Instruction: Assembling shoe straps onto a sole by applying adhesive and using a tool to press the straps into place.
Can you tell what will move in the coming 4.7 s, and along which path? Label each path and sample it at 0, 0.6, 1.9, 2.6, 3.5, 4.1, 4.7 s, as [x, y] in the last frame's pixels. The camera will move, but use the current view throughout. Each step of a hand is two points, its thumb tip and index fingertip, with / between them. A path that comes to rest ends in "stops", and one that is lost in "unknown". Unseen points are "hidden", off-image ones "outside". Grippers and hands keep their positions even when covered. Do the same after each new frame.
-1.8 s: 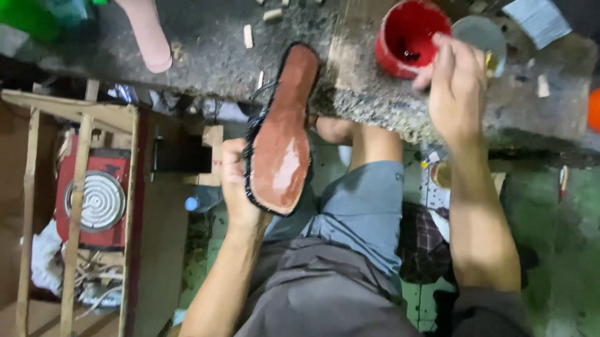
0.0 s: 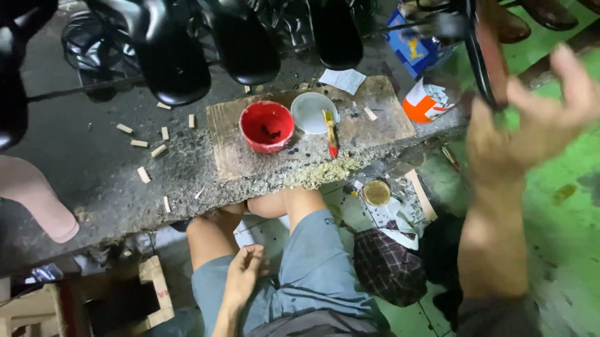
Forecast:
black sandal with glossy brown underside: [486, 54] [410, 20] hidden hidden hidden hidden hidden
black strappy sandal with pale pink underside: [161, 45] [161, 45] [256, 329] [238, 254] [212, 276] [216, 289] [219, 290]
left hand: [259, 254]/[263, 253] [251, 251]/[255, 249] [289, 292]/[288, 267] [202, 265]/[235, 255] [194, 275]/[211, 240] [211, 296]/[225, 254] [222, 292]/[229, 253]
right hand: [487, 78]/[509, 96] [445, 48]/[452, 62] [285, 265]/[262, 221] [243, 237]/[241, 194] [252, 236]/[229, 227] [253, 256]/[235, 234] [254, 275]/[240, 257]

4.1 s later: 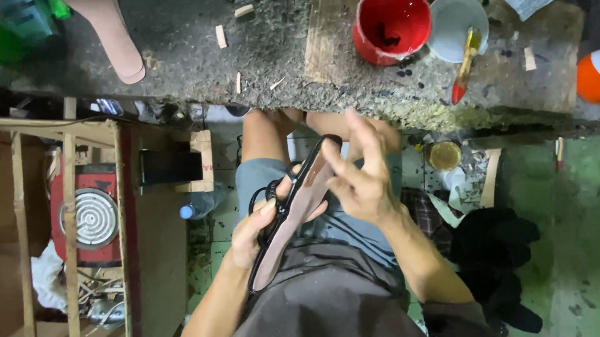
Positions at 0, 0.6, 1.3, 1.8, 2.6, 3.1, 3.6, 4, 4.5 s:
black strappy sandal with pale pink underside: [292, 213] [297, 217] [283, 207] [247, 207] [271, 235] [312, 246] [336, 263] [324, 257] [275, 229]
left hand: [271, 205]/[294, 167] [284, 207]/[301, 170] [271, 200]/[283, 164] [206, 178]/[248, 147] [241, 199]/[277, 170] [283, 214]/[316, 184] [314, 238]/[342, 197] [298, 231]/[324, 197] [229, 202]/[264, 159]
right hand: [330, 186]/[317, 153] [320, 204]/[312, 179] [327, 165]/[318, 151] [409, 23]/[388, 32] [302, 241]/[290, 200] [318, 259]/[316, 225] [362, 262]/[348, 225] [355, 246]/[337, 216] [369, 123]/[366, 91]

